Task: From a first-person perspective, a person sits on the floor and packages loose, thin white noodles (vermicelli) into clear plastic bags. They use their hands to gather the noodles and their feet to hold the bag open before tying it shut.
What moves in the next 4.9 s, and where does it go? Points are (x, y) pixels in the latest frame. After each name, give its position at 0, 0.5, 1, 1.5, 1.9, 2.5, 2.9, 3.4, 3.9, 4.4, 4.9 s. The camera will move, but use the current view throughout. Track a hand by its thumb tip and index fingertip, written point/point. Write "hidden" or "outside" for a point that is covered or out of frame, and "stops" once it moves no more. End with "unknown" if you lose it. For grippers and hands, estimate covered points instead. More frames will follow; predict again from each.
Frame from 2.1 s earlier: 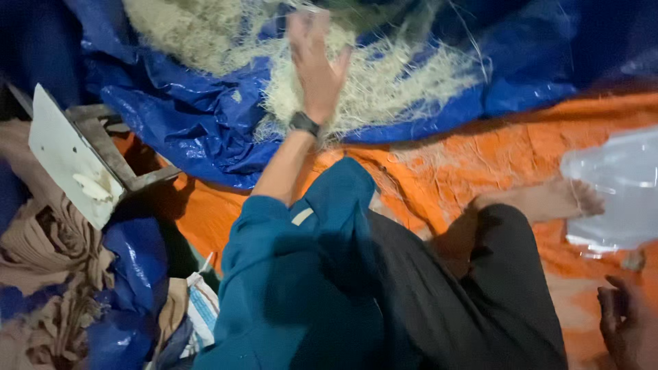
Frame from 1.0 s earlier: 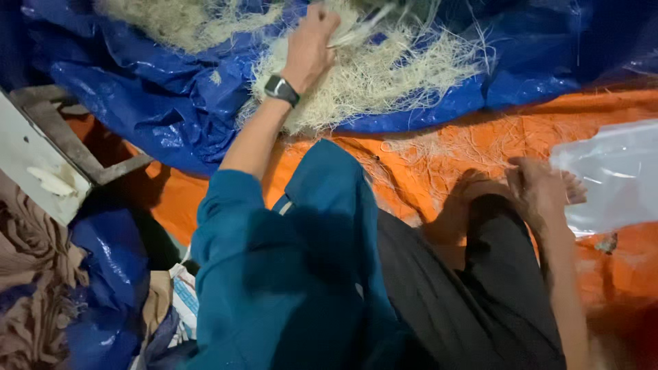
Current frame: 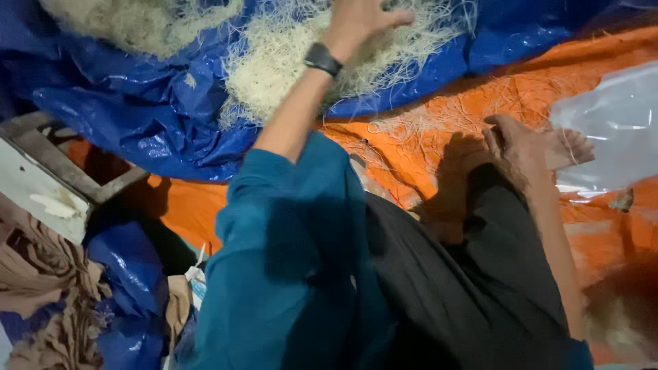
tangled clump of vermicelli: (396, 47) (413, 49) (404, 52) (417, 61) (414, 54) (433, 38) (434, 35) (439, 25) (429, 38) (440, 31) (525, 39)
right hand: (488, 135)/(487, 127) (449, 123)/(466, 77) (432, 88)/(474, 9) (445, 71)/(458, 46) (431, 74)/(477, 14) (465, 49)/(504, 12) (423, 76)/(461, 16) (405, 99)/(419, 34) (408, 83)/(446, 18) (407, 95)/(452, 20) (442, 97)/(508, 15)

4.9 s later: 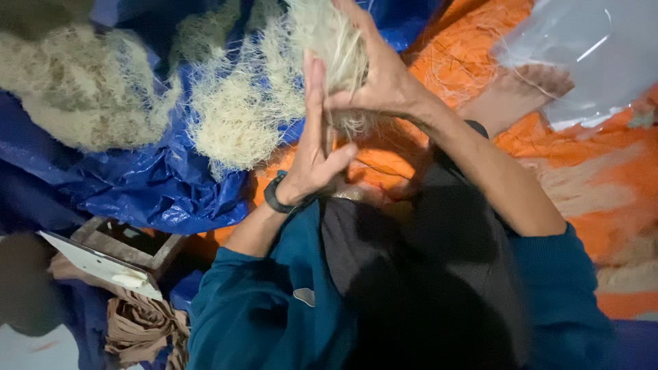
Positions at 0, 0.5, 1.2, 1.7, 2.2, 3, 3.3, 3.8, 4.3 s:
tangled clump of vermicelli: (331, 46) (349, 49) (600, 221) (570, 186) (554, 186) (549, 194) stops
small bunch of thick noodle strands: hidden hidden hidden hidden hidden outside outside outside (591, 259)
left hand: (356, 151)/(318, 75) (277, 160)/(281, 90) (482, 171)/(496, 131) (610, 307)/outside (615, 219)/(635, 219) outside outside outside (632, 240)/(643, 253)
right hand: (322, 111)/(341, 9) (377, 93)/(384, 31) (611, 257)/(620, 274) (596, 249)/(616, 217) (546, 218)/(616, 224) outside outside outside (594, 262)/(584, 245)

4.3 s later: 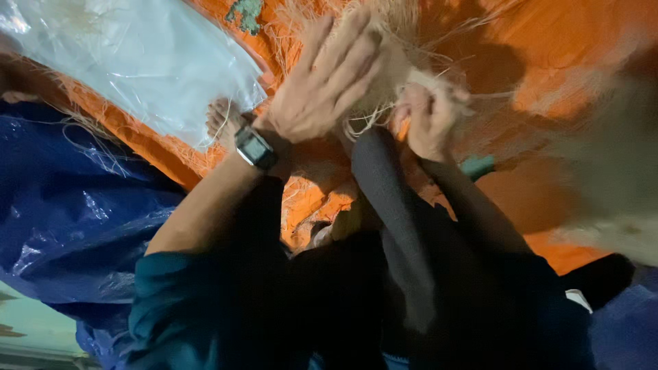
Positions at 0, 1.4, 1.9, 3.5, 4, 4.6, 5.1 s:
bundle of straight vermicelli: hidden outside outside outside outside (455, 50) (377, 76)
left hand: (356, 77)/(387, 56) (447, 9)/outside outside outside outside (255, 115)/(253, 97) (359, 141)/(356, 142)
right hand: (418, 95)/(409, 83) outside outside outside outside (424, 156)/(427, 164) (384, 153)/(377, 147)

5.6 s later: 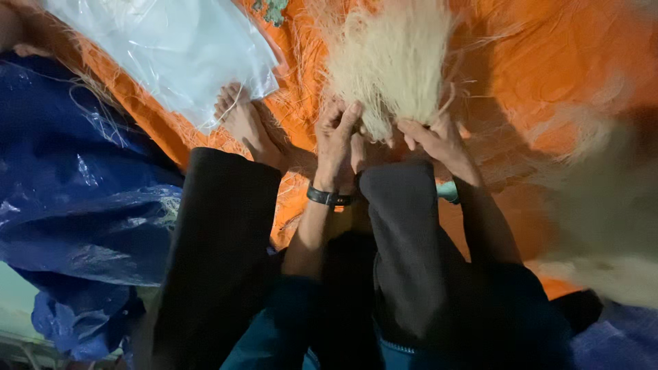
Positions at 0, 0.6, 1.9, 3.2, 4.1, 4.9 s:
bundle of straight vermicelli: (399, 62) (401, 44) (383, 48) (376, 57) (379, 48) (377, 43)
left hand: (355, 109)/(358, 118) (424, 122)/(427, 96) (390, 89)/(376, 92) (353, 96)/(352, 99) (374, 82)/(339, 55) (391, 88)/(363, 109)
right hand: (399, 124)/(409, 147) (438, 103)/(433, 124) (431, 84)/(428, 90) (400, 84)/(422, 93) (402, 64)/(433, 24) (378, 70)/outside

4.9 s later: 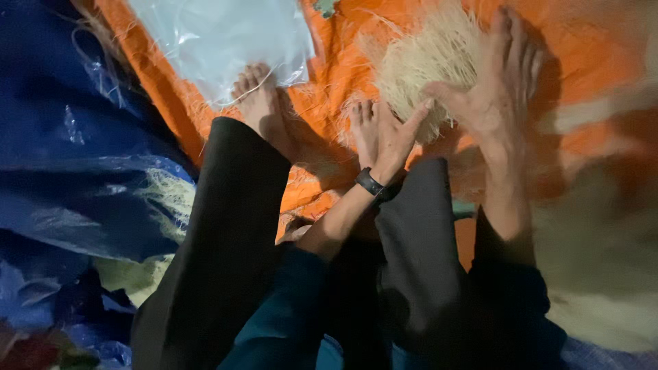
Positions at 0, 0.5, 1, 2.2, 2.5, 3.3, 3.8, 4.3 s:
bundle of straight vermicelli: (430, 67) (458, 77) (460, 75) (432, 85) (421, 88) (409, 93) (273, 124) (273, 52)
clear plastic bag: (226, 39) (226, 39) (226, 39) (226, 39) (226, 39) (220, 46) (210, 39) (192, 27)
left hand: (432, 112)/(396, 126) (426, 138)/(404, 105) (338, 105)/(338, 106) (223, 101)/(225, 91) (221, 86)/(213, 73) (223, 92)/(218, 94) (182, 63)/(179, 57) (185, 57)/(188, 15)
right hand: (424, 93)/(494, 16) (403, 103)/(468, 21) (435, 100)/(443, 66) (390, 97)/(422, 27) (387, 97)/(413, 33) (389, 96)/(410, 41) (279, 156)/(233, 122) (260, 83)/(239, 57)

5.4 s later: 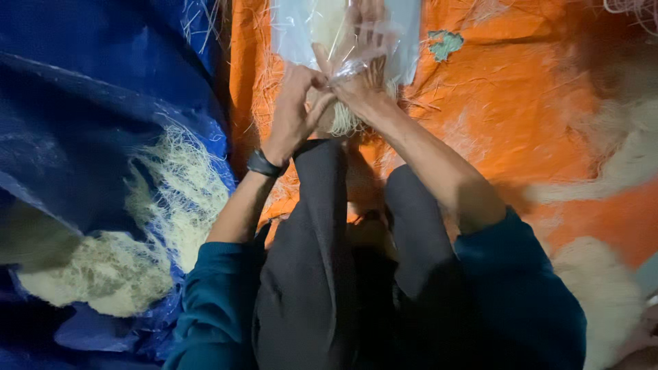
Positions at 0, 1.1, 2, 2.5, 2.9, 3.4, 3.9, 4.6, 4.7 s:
bundle of straight vermicelli: (344, 51) (350, 45) (311, 11) outside outside (362, 63) (367, 84) (340, 73) (332, 67)
clear plastic bag: (344, 36) (347, 42) (317, 28) (319, 6) outside (360, 63) (366, 85) (334, 72) (326, 65)
left hand: (336, 98)/(325, 95) (336, 92)/(329, 92) (319, 100)/(318, 108) (328, 53)/(291, 7) (321, 51)/outside (349, 51)/(347, 23) (350, 69)/(362, 34) (348, 114)/(347, 107) (341, 110)/(341, 100)
right hand: (312, 44)/outside (356, 94)/(360, 97) (364, 39)/(286, 11) (347, 66)/(390, 27) (369, 41)/outside (374, 65)/(386, 33) (393, 74)/(392, 64) (388, 98)/(396, 46) (381, 143)/(362, 82)

